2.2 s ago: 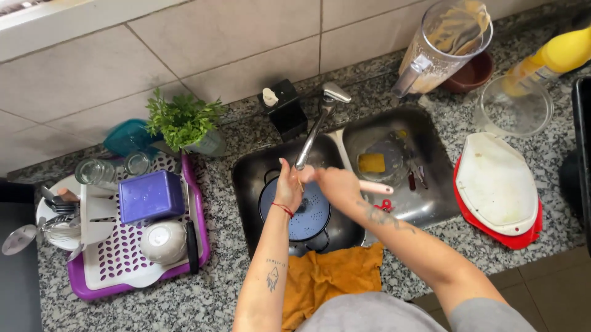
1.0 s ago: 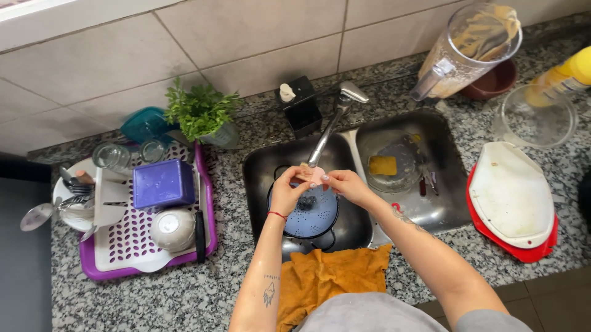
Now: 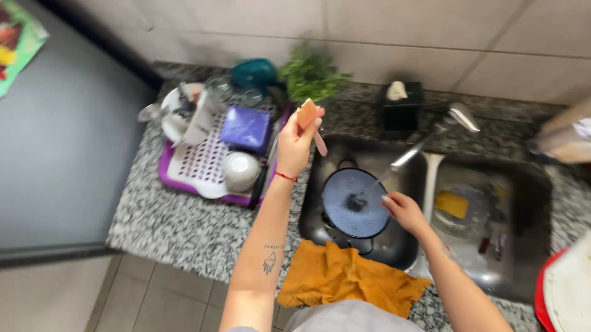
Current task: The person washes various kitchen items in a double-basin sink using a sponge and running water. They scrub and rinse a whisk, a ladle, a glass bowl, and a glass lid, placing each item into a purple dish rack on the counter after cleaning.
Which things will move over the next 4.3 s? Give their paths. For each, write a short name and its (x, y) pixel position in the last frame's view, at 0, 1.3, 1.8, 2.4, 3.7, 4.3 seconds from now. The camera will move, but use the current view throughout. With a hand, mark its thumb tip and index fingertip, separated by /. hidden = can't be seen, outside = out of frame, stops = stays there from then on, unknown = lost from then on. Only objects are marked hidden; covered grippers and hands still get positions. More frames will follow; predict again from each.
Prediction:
pink silicone basting brush: (312, 124) hidden (177, 86) stops
yellow sponge: (452, 204) (457, 198) (489, 119) (407, 106) (382, 162) hidden
left hand: (318, 118)/(311, 107) (269, 116)/(273, 108) (380, 113)/(406, 80) (383, 97)/(399, 89) (360, 198)/(364, 189) (416, 173)/(418, 172)
right hand: (384, 199)/(384, 208) (459, 211)/(468, 194) (479, 124)/(497, 119) (418, 100)/(418, 104) (389, 154)/(382, 149) (514, 232)/(509, 241)

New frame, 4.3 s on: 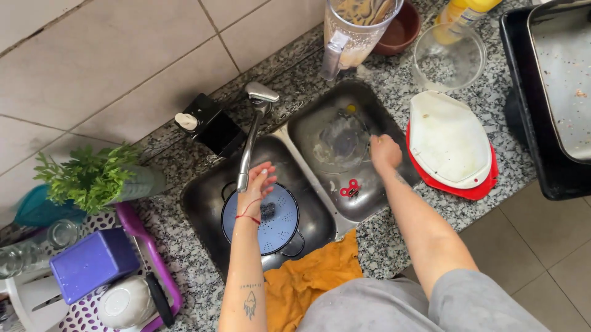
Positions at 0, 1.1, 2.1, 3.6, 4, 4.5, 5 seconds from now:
yellow sponge: hidden (291, 192) hidden hidden (258, 190) (229, 224) (231, 187)
clear glass plate: (342, 140) (220, 229) (219, 227) (247, 234) (231, 233) (227, 229) (238, 240)
left hand: (265, 171)/(269, 164) (218, 241)/(189, 216) (233, 250)/(190, 219) (251, 248)/(213, 214) (243, 249)/(204, 219) (236, 250)/(192, 219) (230, 257)/(200, 221)
right hand: (375, 137)/(379, 144) (287, 182)/(285, 173) (263, 223)/(253, 224) (232, 198)/(234, 192) (252, 203)/(247, 199) (236, 237)/(234, 234) (243, 193)/(236, 201)

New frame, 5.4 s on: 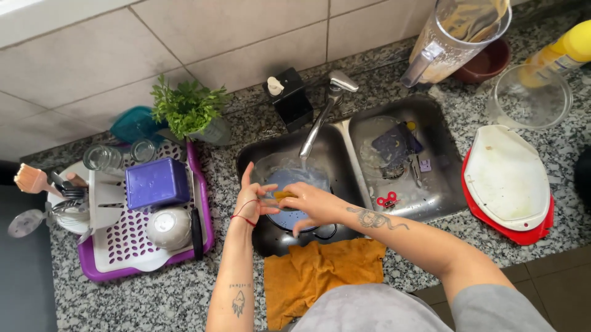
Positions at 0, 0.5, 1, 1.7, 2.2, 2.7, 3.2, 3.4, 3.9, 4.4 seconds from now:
yellow sponge: (284, 196) hidden hidden (280, 164) (294, 170) (306, 175) (319, 180) (316, 177) (312, 170) (274, 167)
clear glass plate: (290, 184) (294, 190) (283, 176) (293, 187) (303, 192) (295, 197) (296, 181) (293, 176) (293, 180) (320, 184)
left hand: (263, 193)/(249, 165) (273, 198)/(270, 193) (280, 195)/(266, 166) (308, 205)/(303, 179) (308, 211)/(305, 183) (290, 219)/(282, 190) (281, 183)/(266, 187) (279, 174)/(272, 175) (288, 207)/(257, 176) (308, 209)/(284, 184)
right hand: (293, 237)/(283, 207) (313, 148)/(315, 158) (310, 159)/(311, 156) (281, 171)/(281, 167) (290, 161)/(290, 159) (312, 160)/(307, 164) (312, 153)/(316, 165) (294, 175)/(299, 178) (315, 183)/(314, 167) (272, 180)/(271, 171)

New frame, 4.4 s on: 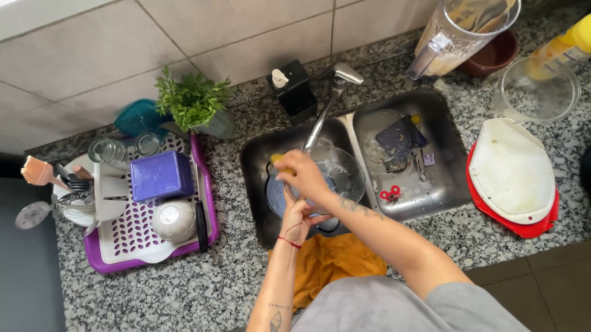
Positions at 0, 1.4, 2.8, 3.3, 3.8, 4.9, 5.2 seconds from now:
yellow sponge: (280, 162) hidden hidden hidden (348, 184) stops
clear glass plate: (325, 180) (288, 176) (292, 174) (297, 178) (295, 185) (315, 173) (312, 165)
left hand: (313, 205)/(289, 180) (280, 202)/(248, 171) (279, 203)/(253, 171) (330, 182)/(324, 158) (270, 188)/(277, 193) (332, 158)/(337, 151) (282, 170)/(275, 173)
right hand: (277, 176)/(276, 167) (311, 181)/(306, 175) (318, 162)/(313, 162) (325, 158)/(321, 160) (316, 158)/(313, 171) (330, 172)/(324, 168) (346, 171)/(339, 168)

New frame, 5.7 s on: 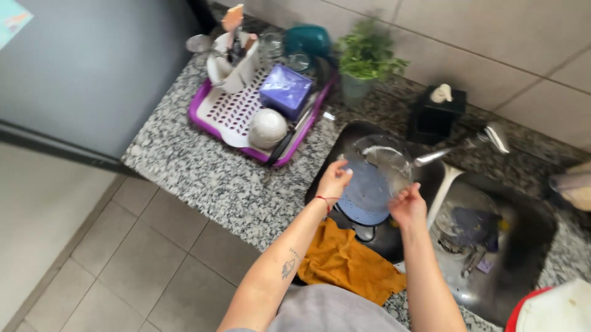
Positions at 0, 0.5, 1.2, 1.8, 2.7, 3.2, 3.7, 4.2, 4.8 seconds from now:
clear glass plate: (377, 173) (363, 195) (260, 101) (254, 96) stops
clear glass plate: (464, 217) (464, 217) (464, 217) (464, 217) (475, 222) (498, 220) (376, 157) (378, 158) (362, 164)
left hand: (351, 171)/(345, 162) (328, 188)/(334, 167) (235, 118)/(228, 91) (235, 119)/(228, 99) (375, 216)/(379, 214) (430, 202)/(422, 199) (344, 179)/(343, 148) (351, 180)/(345, 144) (333, 184)/(329, 147)
right hand: (418, 181)/(410, 190) (401, 212)/(393, 211) (257, 91)/(285, 87) (268, 114)/(286, 103) (453, 237)/(453, 242) (501, 251)/(500, 252) (399, 205)/(403, 207) (414, 199)/(414, 200) (397, 219)/(403, 207)

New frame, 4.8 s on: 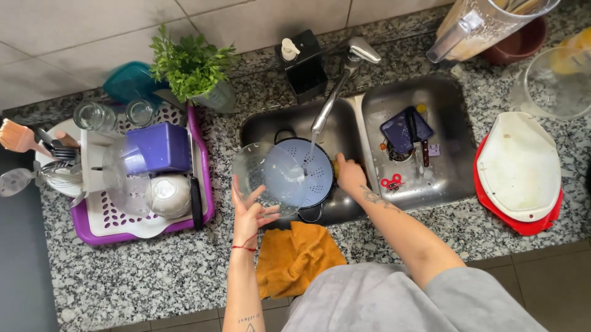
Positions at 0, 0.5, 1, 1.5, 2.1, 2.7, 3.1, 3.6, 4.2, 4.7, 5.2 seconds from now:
yellow sponge: (337, 169) (321, 156) (299, 140) (298, 163) hidden hidden (310, 123) (292, 159) (318, 143) (323, 152) (328, 163)
clear glass plate: (269, 178) (277, 171) (316, 160) (299, 147) (310, 156) (327, 161) (315, 156) (303, 150) (300, 154) (288, 166) (303, 171)
left hand: (261, 210)/(232, 178) (271, 204)/(242, 172) (312, 191)/(281, 148) (296, 179)/(263, 140) (304, 185)/(277, 147) (310, 183)/(288, 141) (303, 184)/(282, 144) (294, 180)/(268, 140) (290, 189)/(264, 147) (281, 184)/(255, 155) (275, 163)/(286, 165)
right hand: (344, 175)/(341, 160) (339, 182)/(338, 177) (291, 157)/(302, 140) (296, 173)/(295, 159) (320, 128)/(323, 127) (306, 133)/(310, 123) (308, 121)/(318, 116) (287, 165)/(287, 153) (318, 151)/(318, 146) (298, 216)/(296, 182) (316, 150)/(315, 146)

